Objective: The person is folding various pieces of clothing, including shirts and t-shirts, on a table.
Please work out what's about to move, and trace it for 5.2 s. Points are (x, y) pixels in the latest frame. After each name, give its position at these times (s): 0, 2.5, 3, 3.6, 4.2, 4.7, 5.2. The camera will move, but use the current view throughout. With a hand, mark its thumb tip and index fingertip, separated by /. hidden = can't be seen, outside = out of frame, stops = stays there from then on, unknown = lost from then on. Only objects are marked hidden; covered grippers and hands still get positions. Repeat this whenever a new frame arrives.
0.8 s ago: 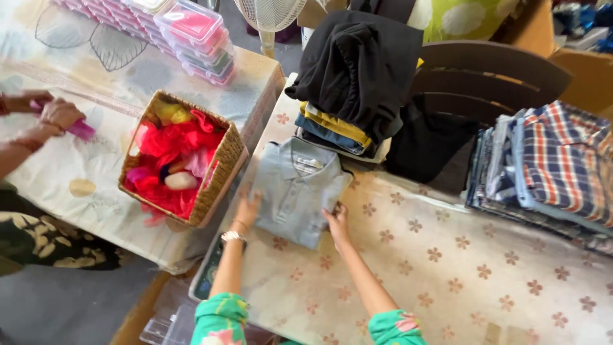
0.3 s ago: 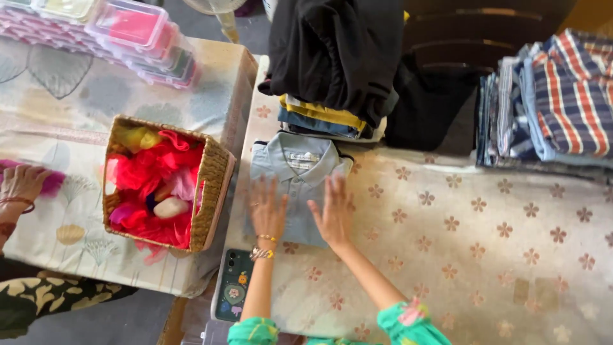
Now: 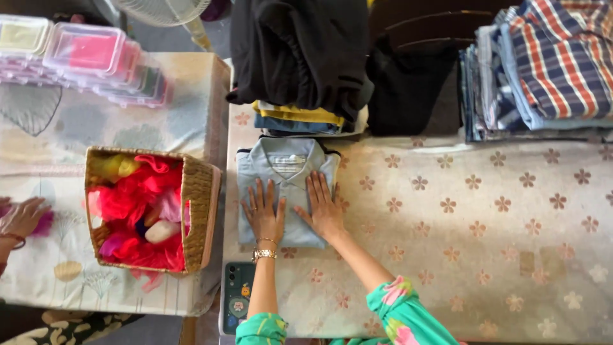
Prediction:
light green polo shirt: hidden hidden (522, 266) (524, 259) (468, 262) (438, 249) (415, 280)
right hand: (295, 208)/(311, 177) (576, 316)/(576, 300) (563, 294)/(574, 268) (529, 284)/(542, 265) (599, 297)/(602, 283) (502, 311)/(499, 286) (515, 260)/(524, 234)

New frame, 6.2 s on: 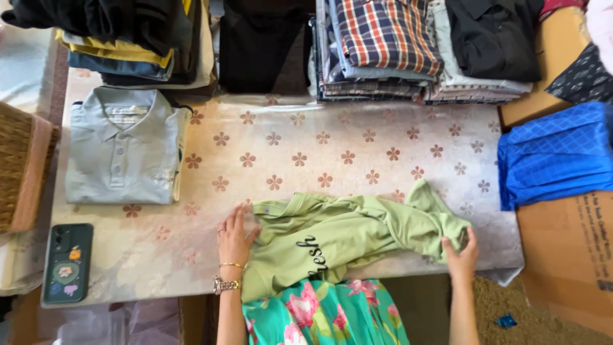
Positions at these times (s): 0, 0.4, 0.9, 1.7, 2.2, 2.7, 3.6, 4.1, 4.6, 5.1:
light green polo shirt: (340, 238) (338, 242) (328, 172) (328, 169) (329, 171) (327, 169) (337, 199) (329, 195) (332, 182) (331, 176)
left hand: (259, 228)/(244, 206) (268, 236)/(265, 219) (267, 144)/(254, 123) (247, 189)/(227, 185) (279, 226)/(270, 224) (275, 249)/(273, 247) (236, 311)/(228, 288) (276, 180)/(267, 156) (264, 154)/(252, 134) (264, 130)/(253, 113)
right hand: (445, 237)/(469, 230) (410, 238)/(407, 223) (401, 148)/(421, 132) (437, 181)/(453, 182) (430, 198)/(430, 198) (422, 223)/(414, 219) (469, 266)/(484, 259) (372, 183)/(379, 161) (404, 150)/(418, 136) (411, 128)/(425, 118)

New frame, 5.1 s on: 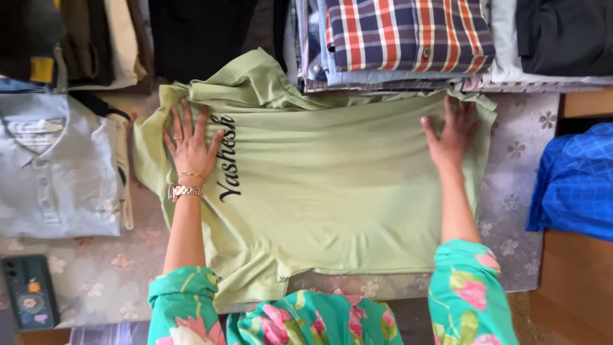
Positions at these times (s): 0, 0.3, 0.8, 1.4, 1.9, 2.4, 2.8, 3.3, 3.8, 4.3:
light green polo shirt: (316, 182) (323, 185) (331, 175) (324, 191) (327, 171) (319, 158) (315, 171) (315, 202) (325, 196) (324, 185)
left hand: (221, 132)/(202, 107) (185, 222)/(166, 219) (235, 287)/(221, 288) (225, 313)/(198, 295) (172, 191)/(140, 170) (173, 246)/(158, 233) (154, 241)/(140, 234) (169, 253)/(162, 247) (210, 200)/(207, 190) (193, 228)/(174, 223)
right hand: (431, 118)/(454, 99) (473, 215)/(494, 212) (463, 250)/(472, 247) (478, 275)/(487, 264) (496, 184)/(506, 179) (480, 214)/(483, 216) (477, 225)/(495, 222) (463, 251)/(483, 245) (448, 215)/(450, 204) (462, 209)/(487, 205)

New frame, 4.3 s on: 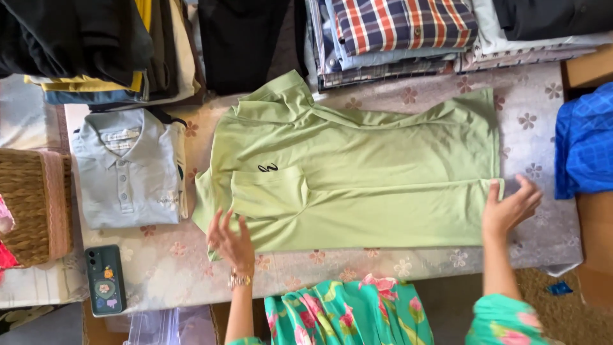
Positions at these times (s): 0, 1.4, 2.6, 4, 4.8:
light green polo shirt: (350, 174) (350, 174) (354, 189) (355, 203) (352, 203)
left hand: (241, 216)/(226, 211) (260, 249)/(246, 231) (248, 151)/(235, 132) (215, 148)/(219, 140) (206, 161)/(198, 151)
right hand: (476, 186)/(499, 181) (470, 231)/(498, 222) (479, 136)/(482, 127) (481, 147)/(492, 141) (332, 194)/(331, 182)

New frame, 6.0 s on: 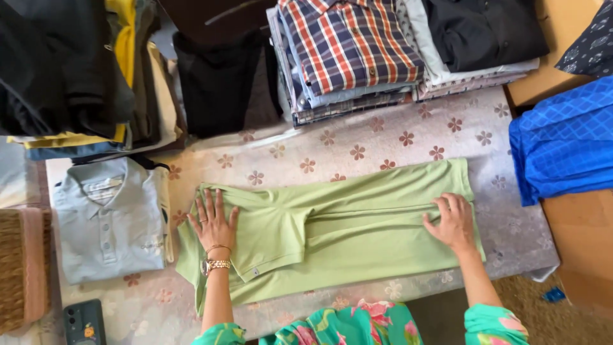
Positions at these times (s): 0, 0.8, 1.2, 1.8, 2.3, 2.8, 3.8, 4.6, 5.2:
light green polo shirt: (330, 232) (329, 232) (322, 231) (321, 228) (321, 228) (314, 235) (288, 231) stops
left hand: (237, 209)/(219, 190) (274, 259)/(276, 244) (271, 258)/(272, 246) (253, 221)/(244, 200) (229, 213)/(213, 196) (279, 258)/(280, 251) (341, 233)/(327, 225) (340, 253)/(335, 236) (342, 258)/(346, 247)
right hand: (427, 210)/(439, 196) (454, 195)/(455, 194) (450, 202)/(449, 197) (444, 180)/(456, 164) (451, 181)/(475, 175) (440, 188)/(457, 174) (359, 276)/(363, 266) (367, 189)/(360, 175) (334, 174)/(335, 159)

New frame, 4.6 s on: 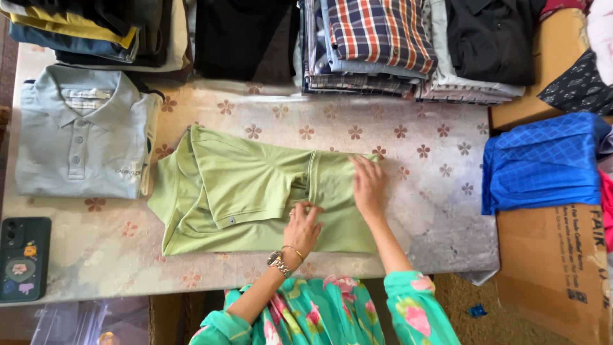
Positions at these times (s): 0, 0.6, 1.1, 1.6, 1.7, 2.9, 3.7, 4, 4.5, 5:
light green polo shirt: (273, 196) (275, 196) (272, 199) (315, 196) (303, 192) (287, 193) (315, 193) (307, 189) stops
left hand: (318, 227)/(318, 209) (318, 232)/(325, 222) (381, 262)/(373, 252) (406, 261)/(398, 238) (376, 247)/(365, 220) (244, 228)/(244, 219) (284, 188)/(272, 170) (259, 225)/(242, 213) (260, 212)/(249, 208) (253, 221)/(245, 223)
right hand: (355, 174)/(352, 158) (328, 152)/(333, 138) (362, 175)/(376, 172) (412, 170)/(428, 152) (389, 155)/(404, 130) (263, 240)/(246, 215) (372, 185)/(376, 177) (347, 223)/(354, 213) (334, 232)/(349, 219) (339, 231)/(347, 234)

